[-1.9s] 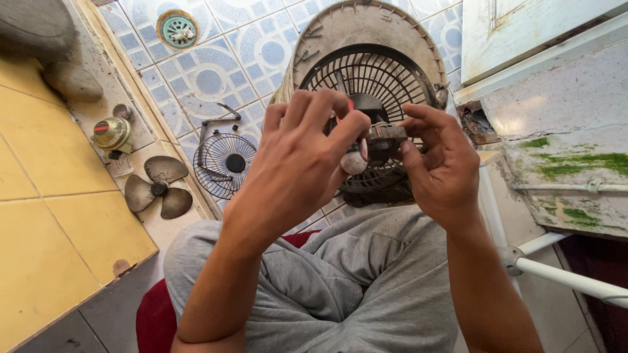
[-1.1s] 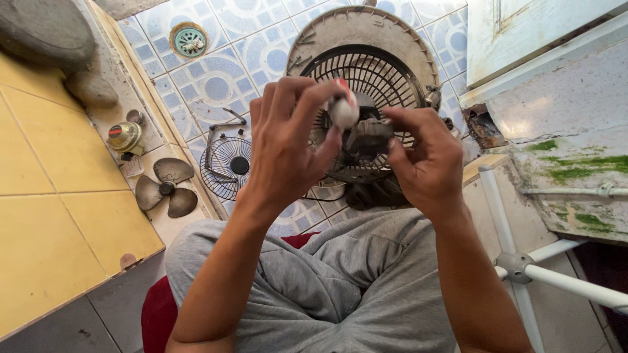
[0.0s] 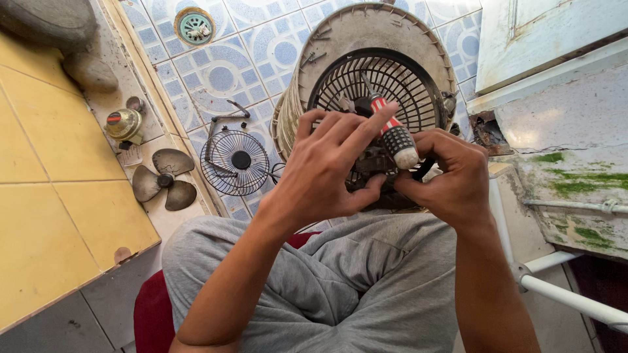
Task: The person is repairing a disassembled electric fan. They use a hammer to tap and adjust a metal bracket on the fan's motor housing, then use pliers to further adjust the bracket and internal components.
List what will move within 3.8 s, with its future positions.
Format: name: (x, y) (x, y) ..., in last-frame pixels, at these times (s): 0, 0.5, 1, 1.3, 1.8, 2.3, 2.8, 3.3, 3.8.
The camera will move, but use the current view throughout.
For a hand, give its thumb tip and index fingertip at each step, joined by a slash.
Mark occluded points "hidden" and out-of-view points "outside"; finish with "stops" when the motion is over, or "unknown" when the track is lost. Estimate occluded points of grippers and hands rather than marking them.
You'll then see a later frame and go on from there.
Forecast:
screwdriver with stars-and-stripes handle: (391, 129) (392, 120) (408, 146) (367, 70) (358, 93) (307, 53) (313, 96) (349, 174) (357, 196)
black plastic fan grille with motor housing: (375, 118) (383, 124) (386, 136) (380, 129) (380, 128) (380, 128) (362, 125) (365, 121) (369, 127)
small metal fan motor with bracket: (378, 165) (385, 165) (383, 156) (378, 151) (376, 151) (384, 153) (399, 131) (405, 130) (403, 127)
left hand: (376, 177)/(385, 101) (404, 139)/(413, 101) (414, 167)/(438, 129) (388, 89)/(376, 51) (389, 110)/(376, 83) (333, 86)/(311, 92) (305, 124)/(281, 116) (352, 151)/(325, 159) (362, 145)/(330, 168)
right hand: (397, 171)/(404, 155) (400, 168)/(402, 152) (392, 161)/(400, 133) (394, 149)/(393, 133) (396, 148)/(393, 132) (405, 150)/(389, 134) (406, 127)/(397, 115) (419, 124)/(407, 113) (436, 113)/(409, 102)

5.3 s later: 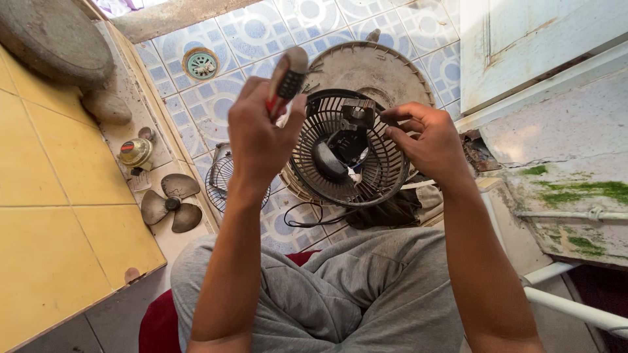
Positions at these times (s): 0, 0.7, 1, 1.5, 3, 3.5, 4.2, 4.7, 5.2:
screwdriver with stars-and-stripes handle: (285, 84) (284, 78) (335, 111) (328, 75) (372, 101) (385, 107) (381, 104) (382, 101) (383, 97)
black plastic fan grille with motor housing: (347, 148) (360, 142) (360, 142) (360, 142) (362, 161) (366, 159) stops
small metal fan motor with bracket: (358, 114) (358, 114) (358, 114) (358, 114) (371, 117) (370, 125) stops
left hand: (303, 97)/(291, 103) (296, 106)/(290, 103) (343, 128)/(331, 125) (340, 110)/(325, 90) (355, 123)/(365, 90) (362, 123)/(368, 99) (360, 117)/(363, 102) (367, 111)/(366, 97) (368, 113)/(367, 94)
right hand: (385, 128)/(383, 113) (433, 165)/(435, 158) (417, 164)/(423, 160) (437, 151)/(438, 145) (388, 117)/(383, 110) (384, 118)/(385, 107) (400, 115)/(399, 104) (395, 114)/(398, 102) (383, 112)/(387, 107)

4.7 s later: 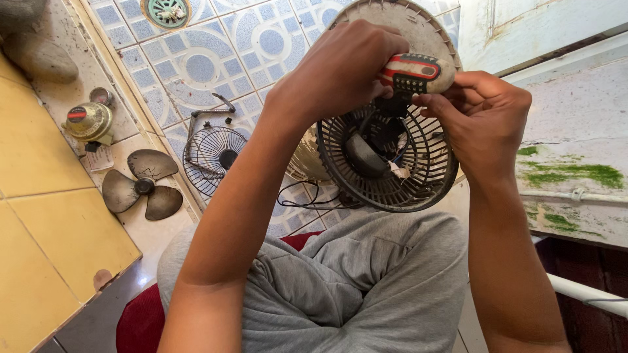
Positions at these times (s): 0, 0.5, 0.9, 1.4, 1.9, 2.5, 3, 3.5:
right hand: (426, 91)/(431, 77) (410, 88)/(416, 82) (408, 89)/(417, 72) (409, 85)/(415, 75) (411, 87)/(418, 69) (411, 91)/(413, 79) (410, 88)/(412, 75) (418, 84)/(422, 76)

